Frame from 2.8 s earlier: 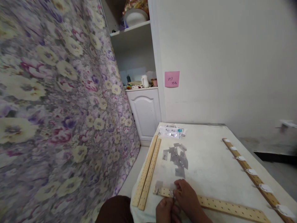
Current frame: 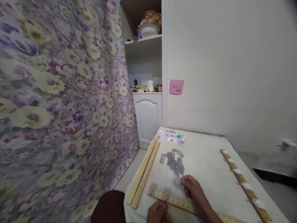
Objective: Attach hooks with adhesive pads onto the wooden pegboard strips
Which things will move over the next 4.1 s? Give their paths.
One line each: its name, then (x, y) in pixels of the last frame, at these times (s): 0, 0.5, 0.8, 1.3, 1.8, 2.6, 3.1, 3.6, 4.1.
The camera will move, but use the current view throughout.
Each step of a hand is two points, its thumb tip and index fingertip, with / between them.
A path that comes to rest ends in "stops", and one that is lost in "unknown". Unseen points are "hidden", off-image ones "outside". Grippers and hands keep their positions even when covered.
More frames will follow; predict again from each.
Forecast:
clear adhesive hook: (178, 180) (179, 199) (184, 208) (185, 208) (185, 204) (187, 202) stops
left hand: (167, 201)/(166, 211) (173, 200)/(177, 206) (180, 209)/(182, 218) (183, 212)/(181, 219) (184, 204)/(186, 213) stops
right hand: (182, 180)/(183, 183) (187, 201)/(187, 204) (192, 206)/(189, 213) (189, 199)/(188, 200) (189, 198)/(185, 196) (189, 198)/(185, 195) (189, 201)/(185, 195) stops

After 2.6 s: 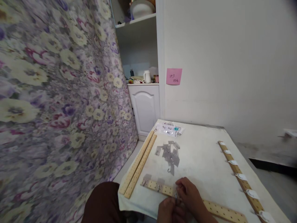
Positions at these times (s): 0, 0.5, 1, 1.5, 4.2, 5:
clear adhesive hook: hidden hidden hidden hidden (196, 189) (200, 202)
right hand: (181, 189)/(177, 186) (180, 191)/(177, 186) (179, 192)/(176, 186) (179, 192)/(177, 186) (197, 188)/(195, 187) (209, 210)/(201, 195)

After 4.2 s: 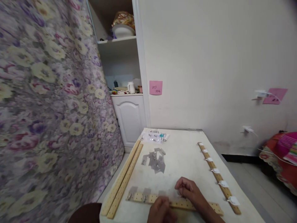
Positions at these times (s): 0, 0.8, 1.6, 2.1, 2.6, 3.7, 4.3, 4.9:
clear adhesive hook: (179, 191) (183, 204) (189, 217) (185, 214) (186, 219) (181, 207) (179, 201) (178, 201)
right hand: (179, 191)/(178, 190) (190, 209)/(183, 196) (191, 202)/(186, 200) (187, 214)/(185, 211) (184, 214)/(182, 212) (182, 198)/(183, 199) (183, 195)/(183, 196) (182, 194)/(182, 196)

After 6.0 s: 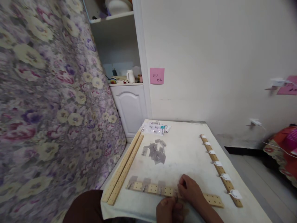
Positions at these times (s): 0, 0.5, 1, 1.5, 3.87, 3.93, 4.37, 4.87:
wooden pegboard strip: (172, 192) (172, 192) (172, 192) (172, 192) (167, 189) (166, 188) (166, 187) (167, 183)
clear adhesive hook: (177, 192) (178, 192) (178, 192) (177, 192) (172, 184) stops
left hand: (175, 194)/(175, 201) (175, 195)/(177, 202) (175, 195)/(177, 202) (176, 195)/(177, 202) (169, 196)/(172, 198) (170, 197)/(173, 198) (171, 200)/(174, 202) (170, 203)/(170, 208)
right hand: (182, 186)/(182, 187) (182, 185)/(183, 187) (181, 187)/(181, 186) (180, 191)/(181, 187) (185, 195)/(182, 190) (185, 195)/(182, 190) (186, 196)/(184, 191) (188, 195)/(182, 185)

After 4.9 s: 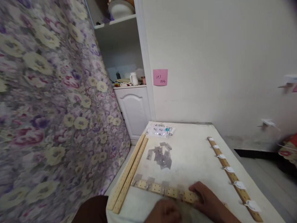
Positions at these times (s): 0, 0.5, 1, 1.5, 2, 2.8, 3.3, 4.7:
clear adhesive hook: hidden (167, 160) (182, 163) (199, 188) (196, 188) (196, 188) (202, 205) (202, 199)
left hand: (180, 214)/(179, 220) (165, 162)/(166, 164) (177, 164)/(177, 169) (192, 189)/(195, 193) (192, 185)/(190, 179) (195, 193)/(194, 194) (208, 214)/(204, 217) (204, 205)/(203, 212)
right hand: (198, 205)/(191, 192) (197, 187)/(194, 183) (195, 177)/(195, 180) (203, 188)/(200, 184) (199, 183)/(199, 182) (198, 188)/(198, 185) (202, 198)/(205, 199) (204, 192)/(203, 193)

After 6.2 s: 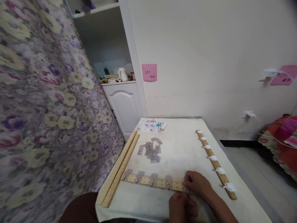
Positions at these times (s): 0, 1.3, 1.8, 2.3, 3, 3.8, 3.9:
clear adhesive hook: hidden hidden hidden (150, 156) (185, 173) (186, 181) (185, 182)
left hand: (188, 194)/(187, 198) (191, 204)/(190, 210) (150, 160)/(153, 158) (151, 161)/(153, 162) (181, 180)/(184, 184) (183, 179)/(180, 175) (181, 175)/(182, 176)
right hand: (188, 184)/(187, 184) (191, 174)/(190, 176) (189, 173)/(189, 176) (188, 174)/(188, 177) (190, 171)/(186, 170) (191, 185)/(185, 182) (189, 180)/(187, 183)

